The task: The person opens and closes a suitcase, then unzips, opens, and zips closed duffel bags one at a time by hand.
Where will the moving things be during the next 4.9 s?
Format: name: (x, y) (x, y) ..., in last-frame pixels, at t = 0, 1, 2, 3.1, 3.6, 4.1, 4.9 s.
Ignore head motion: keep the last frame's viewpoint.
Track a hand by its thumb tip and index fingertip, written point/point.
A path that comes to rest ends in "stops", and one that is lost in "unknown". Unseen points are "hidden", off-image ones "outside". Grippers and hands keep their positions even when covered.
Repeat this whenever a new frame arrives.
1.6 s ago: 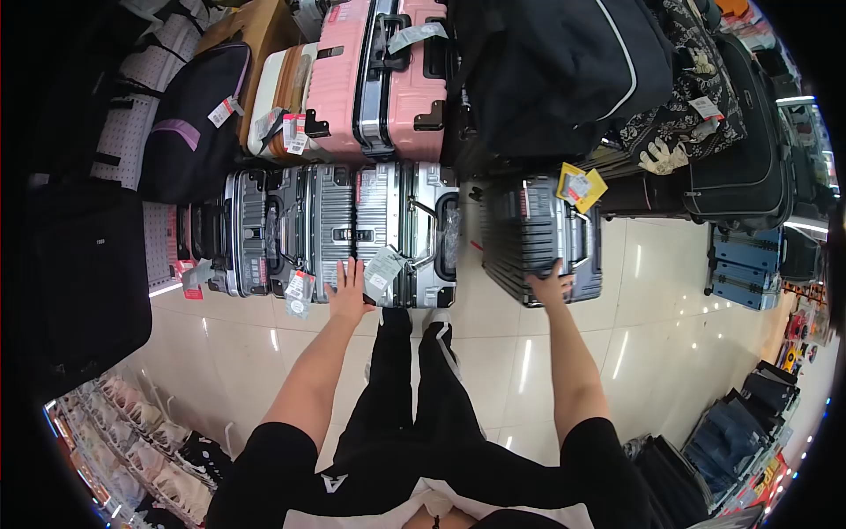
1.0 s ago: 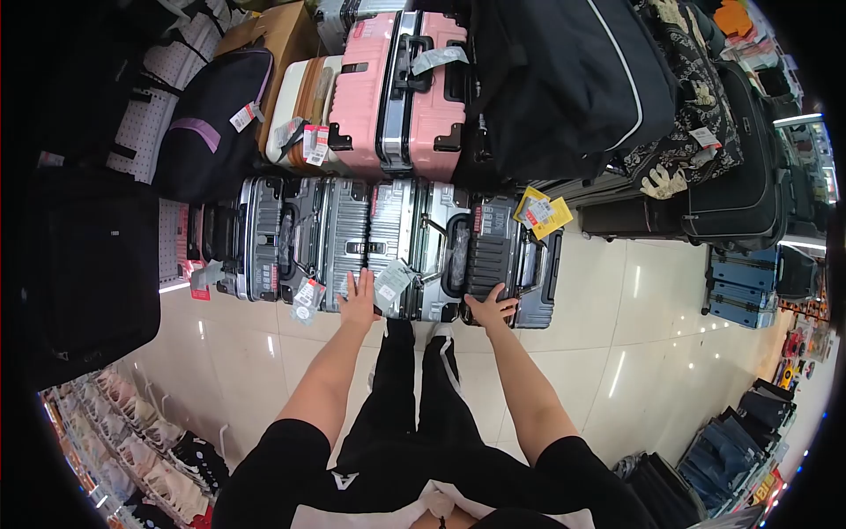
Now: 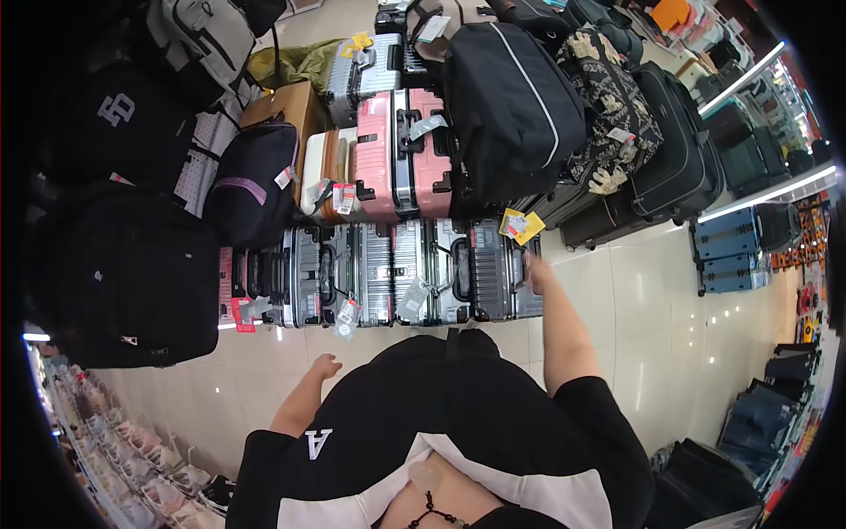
black elephant-print duffel bag: (609, 110) (609, 110) (606, 112) (627, 95) (612, 95) (603, 105) (637, 102)
black duffel bag with white stripe: (513, 108) (501, 97) stops
left hand: (342, 365)/(334, 356) (423, 325)/(413, 323) (525, 270)/(515, 251) (614, 104)/(605, 111) (612, 106)/(614, 109) (576, 100)/(585, 111) (645, 57)/(636, 79)
right hand: (524, 252)/(525, 261) (541, 59)/(530, 71) (619, 143)/(624, 148) (644, 120)/(642, 129) (644, 88)/(644, 92) (638, 129)/(629, 125) (673, 86)/(668, 81)

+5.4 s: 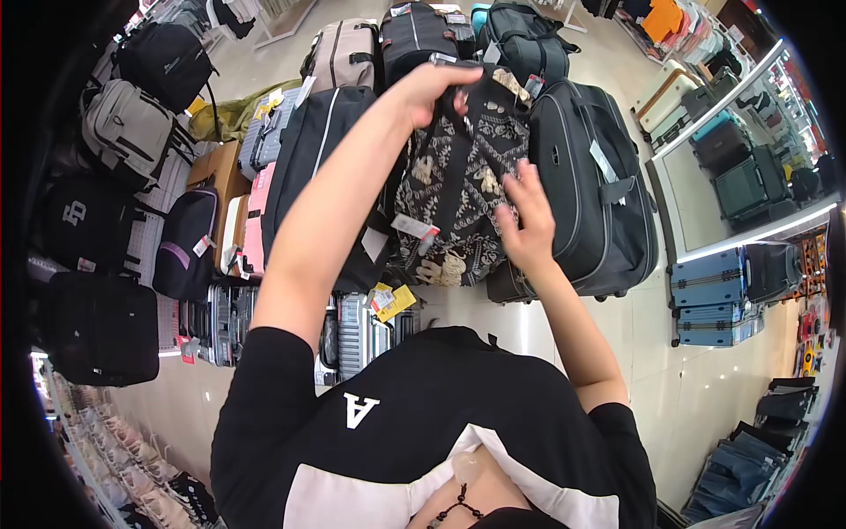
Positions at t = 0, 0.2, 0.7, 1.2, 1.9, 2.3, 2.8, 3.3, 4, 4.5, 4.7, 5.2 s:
black elephant-print duffel bag: (459, 185) (451, 204) (376, 353) (302, 381) (300, 341) (306, 366) (272, 387) (307, 359) (303, 363) (312, 362) (311, 361) (298, 362)
left hand: (485, 73)/(474, 82) (491, 18)/(488, 25) (110, 276)/(156, 341) (168, 222)/(165, 243) (210, 200)/(217, 211) (235, 385)/(240, 376) (248, 380)/(261, 378) (240, 324)/(239, 316) (255, 360)/(256, 356) (252, 354)/(254, 358) (256, 352)/(254, 356) (241, 354)/(243, 358)
right hand: (500, 206)/(507, 178) (555, 213)/(547, 213) (493, 293)/(456, 294) (410, 354)/(373, 340) (406, 373)/(386, 352) (390, 381)/(382, 379) (274, 413)/(279, 370) (317, 420)/(326, 409) (312, 403)/(307, 397) (280, 383)/(278, 369) (278, 378)/(275, 363) (248, 371)/(245, 359)

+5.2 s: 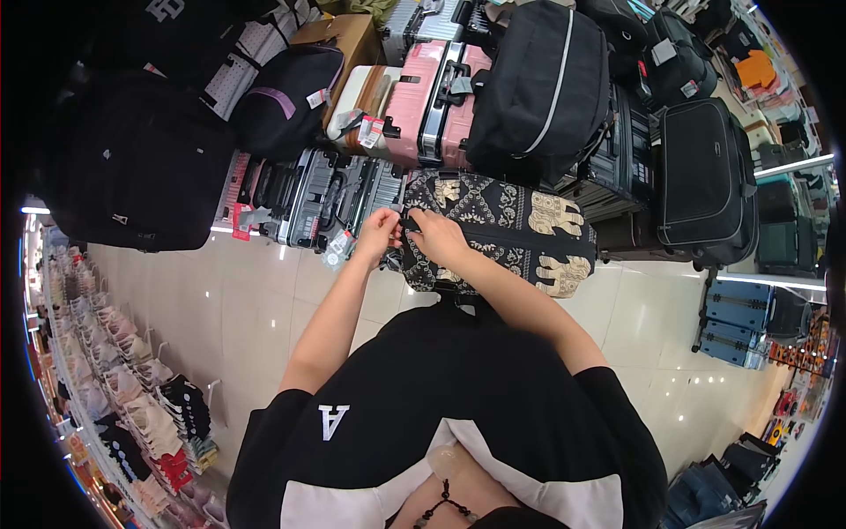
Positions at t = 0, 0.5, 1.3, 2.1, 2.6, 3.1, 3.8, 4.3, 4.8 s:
left hand: (397, 215)/(399, 220) (409, 235)/(404, 215) (491, 259)/(492, 238) (492, 222)/(490, 207) (515, 107)/(496, 135) (513, 133)/(502, 140) (447, 246)/(453, 187) (434, 303)/(456, 290) (465, 295)/(462, 272)
right hand: (414, 235)/(416, 218) (412, 221)/(413, 217) (592, 247)/(594, 247) (518, 292)/(518, 282) (510, 323)/(497, 309) (522, 236)/(522, 224) (553, 205)/(563, 189) (532, 314)/(527, 284) (524, 290)/(528, 269)

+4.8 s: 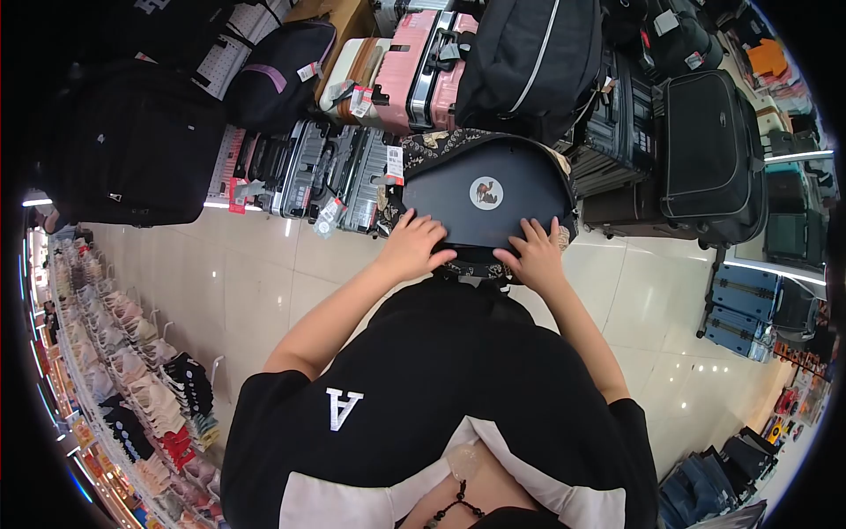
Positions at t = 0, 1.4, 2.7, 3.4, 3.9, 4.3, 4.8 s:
left hand: (445, 257)/(441, 233) (481, 109)/(475, 117) (512, 166)/(510, 151) (500, 165)/(498, 161) (519, 183)/(521, 173) (511, 167)/(508, 156) (498, 175)/(507, 167)
right hand: (508, 254)/(513, 232) (523, 155)/(528, 157) (513, 170)/(515, 176) (551, 172)/(556, 180) (551, 169)/(554, 178) stops

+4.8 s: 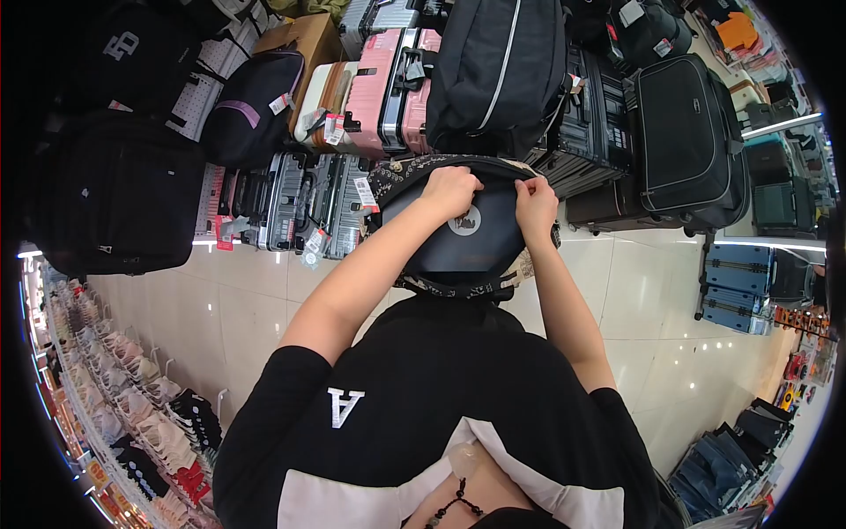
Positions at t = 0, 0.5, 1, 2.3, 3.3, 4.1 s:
left hand: (471, 196)/(479, 187) (507, 197)/(505, 185) (514, 185)/(510, 184) (432, 144)/(423, 139) (364, 220)/(362, 211) (363, 215)/(359, 215)
right hand: (519, 180)/(524, 188) (518, 181)/(522, 187) (523, 187)/(523, 182) (535, 181)/(523, 165) (560, 221)/(563, 218) (566, 215)/(565, 211)

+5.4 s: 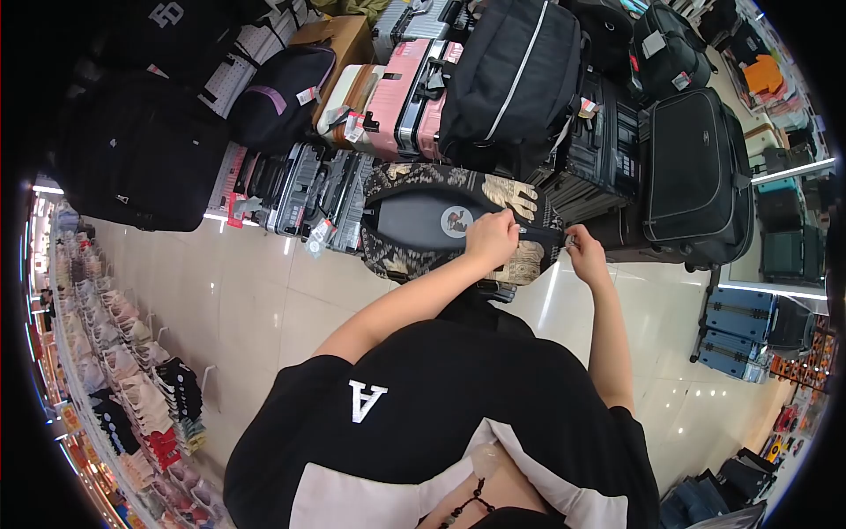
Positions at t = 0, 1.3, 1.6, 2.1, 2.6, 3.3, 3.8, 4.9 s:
black elephant-print duffel bag: (460, 225) (468, 227) (470, 231) (455, 224) (441, 222) (456, 236) (447, 242) (460, 231)
left hand: (517, 226)/(509, 228) (381, 163)/(375, 167) (423, 162)/(410, 162) (416, 137)/(433, 127) (459, 257)/(464, 239) (435, 206)/(459, 143) (453, 266)/(483, 230) (452, 176)/(459, 164)
right hand: (570, 245)/(570, 231) (523, 284)/(498, 289) (495, 290)/(487, 289) (497, 258)/(483, 224) (555, 192)/(524, 177) (481, 250)/(484, 235) (466, 236)/(446, 218) (492, 156)/(491, 152)

